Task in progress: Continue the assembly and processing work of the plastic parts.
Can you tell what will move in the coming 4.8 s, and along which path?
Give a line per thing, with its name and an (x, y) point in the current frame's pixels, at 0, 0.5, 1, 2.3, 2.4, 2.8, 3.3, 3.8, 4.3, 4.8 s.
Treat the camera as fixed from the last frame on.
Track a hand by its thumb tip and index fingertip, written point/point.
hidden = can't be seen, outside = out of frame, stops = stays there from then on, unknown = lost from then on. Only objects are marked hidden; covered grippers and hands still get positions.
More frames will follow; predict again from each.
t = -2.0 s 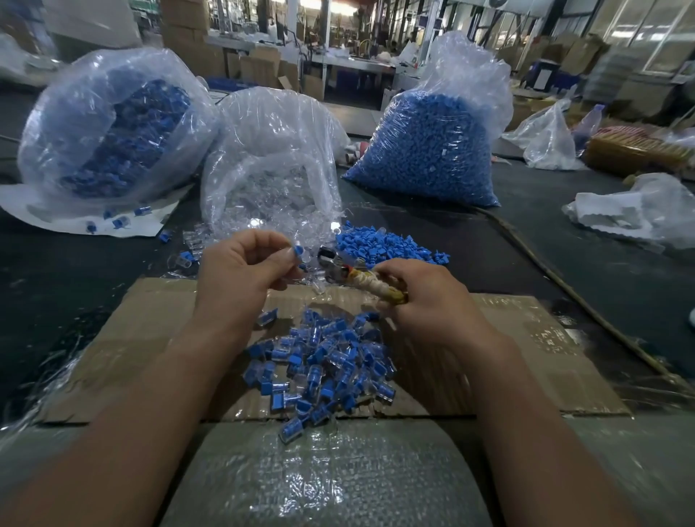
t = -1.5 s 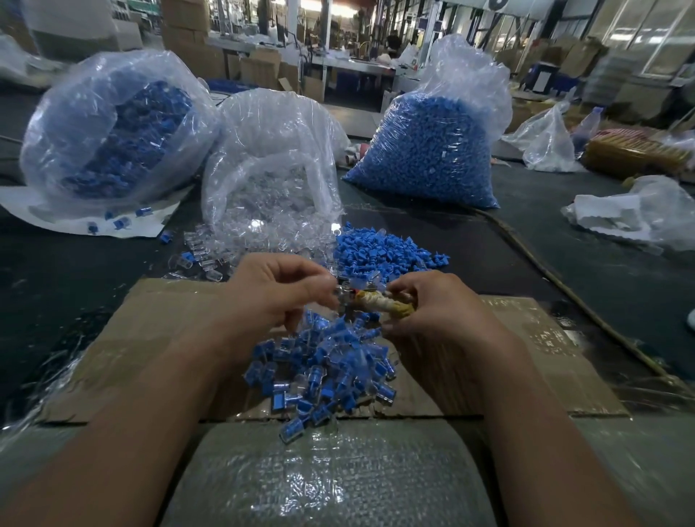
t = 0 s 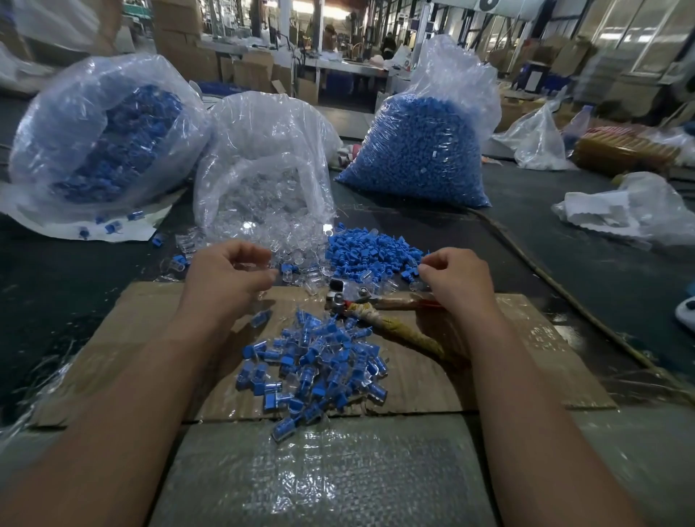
clear plastic housing: (268, 264) (282, 269) (285, 266) (316, 272) (313, 270) (317, 278) (324, 280) (323, 285) (308, 270) (309, 273)
small blue plastic insert: hidden hidden (418, 251) (322, 270) (322, 270) (320, 279) (327, 281) (326, 286) (311, 270) (312, 272)
left hand: (273, 277)/(270, 258) (281, 275)/(285, 262) (278, 269)/(285, 264) (317, 280)/(322, 267) (315, 278)/(320, 266) (317, 284)/(320, 278) (321, 292)/(324, 282) (322, 294)/(325, 288) (303, 277)/(305, 272) (304, 278)/(306, 273)
right hand: (419, 262)/(416, 262) (406, 279)/(397, 276) (422, 247)/(413, 234) (315, 277)/(320, 269) (311, 280)/(318, 260) (312, 296)/(308, 267) (323, 290)/(317, 261) (324, 293)/(318, 269) (387, 301)/(391, 276) (386, 326)/(386, 307)

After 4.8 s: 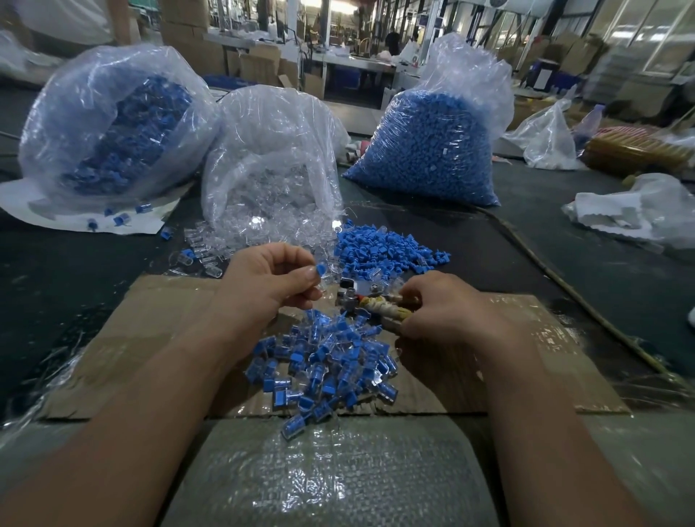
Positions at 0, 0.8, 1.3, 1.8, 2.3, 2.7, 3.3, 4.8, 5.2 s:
pliers with taped yellow and red handles: (389, 310) (398, 276) (376, 278) (372, 281) (367, 281) (382, 281) (392, 301) (398, 312) (398, 312)
clear plastic housing: (318, 269) (315, 267) (308, 255) (312, 259) (307, 259) (302, 252) (344, 300) (348, 312) (348, 312)
small blue plastic insert: (321, 269) (317, 266) (310, 254) (315, 258) (308, 258) (304, 251) (345, 301) (348, 309) (348, 309)
left hand: (313, 275)/(316, 270) (310, 272)/(314, 266) (302, 256)/(308, 253) (308, 259)/(314, 255) (302, 259)/(309, 257) (297, 252)/(302, 248) (345, 306)/(352, 302) (262, 258)/(274, 258) (290, 258)/(294, 257)
right hand: (394, 325)/(394, 306) (400, 290)/(400, 281) (362, 288)/(368, 273) (361, 292)/(369, 283) (364, 293)/(368, 285) (383, 297)/(371, 277) (377, 323)/(390, 289) (427, 264)/(425, 259) (413, 265)/(410, 240)

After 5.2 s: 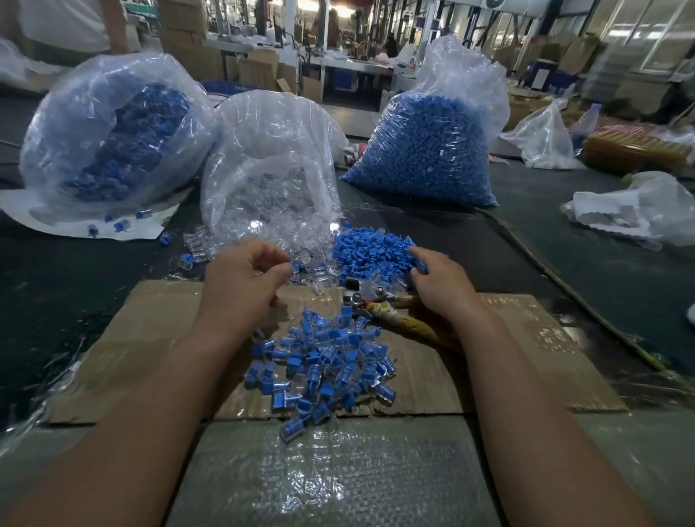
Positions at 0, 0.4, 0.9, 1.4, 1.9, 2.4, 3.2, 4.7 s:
clear plastic housing: (291, 264) (294, 266) (299, 260) (306, 269) (311, 278) (325, 276) stops
small blue plastic insert: hidden hidden hidden (420, 263) (399, 252) (350, 259) (331, 274) (328, 278)
left hand: (288, 261)/(293, 260) (294, 268)/(299, 265) (301, 261)/(307, 249) (307, 275)/(312, 267) (309, 277)/(313, 275) (325, 284)/(329, 268) (330, 290)/(329, 263) (322, 282)/(323, 278)
right hand: (412, 266)/(408, 242) (420, 265)/(393, 224) (432, 276)/(397, 264) (418, 263)/(417, 260) (398, 255)/(389, 249) (347, 271)/(333, 248) (323, 289)/(318, 268) (326, 297)/(316, 265)

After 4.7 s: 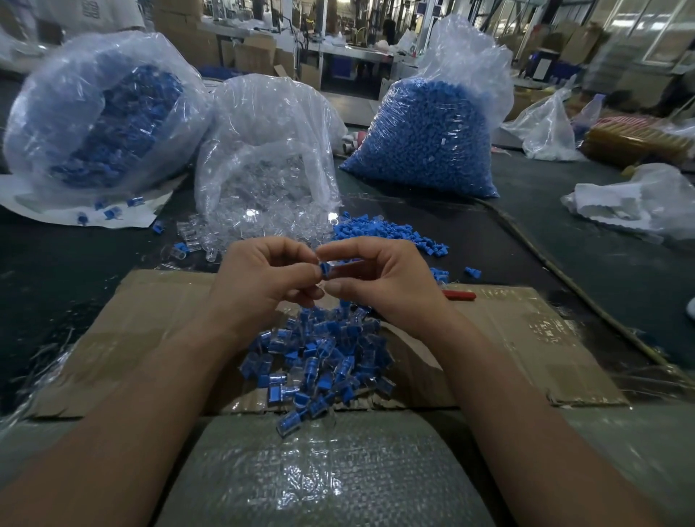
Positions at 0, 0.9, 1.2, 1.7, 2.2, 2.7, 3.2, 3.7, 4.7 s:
pliers with taped yellow and red handles: (396, 303) (396, 303) (396, 303) (394, 302) (395, 265) (373, 266) (366, 269) (362, 273) (388, 289)
clear plastic housing: (321, 268) (325, 272) (315, 260) (316, 260) (310, 250) (307, 250) (306, 250) (302, 252) hidden
small blue plastic insert: (326, 268) (329, 272) (318, 259) (319, 259) (313, 249) (309, 249) (308, 249) (303, 251) hidden
left hand: (320, 273)/(321, 268) (325, 279)/(324, 271) (313, 265)/(311, 259) (313, 264)/(311, 259) (305, 254)/(307, 251) (301, 252)/(305, 248) (301, 252)/(304, 248) (298, 255)/(303, 253) (311, 292)/(311, 294)
right hand: (324, 288)/(314, 255) (325, 279)/(319, 252) (383, 281)/(385, 258) (397, 327)/(402, 299) (416, 284)/(403, 264) (382, 289)/(373, 267) (370, 292)/(366, 276) (371, 294)/(365, 283) (372, 312)/(379, 277)

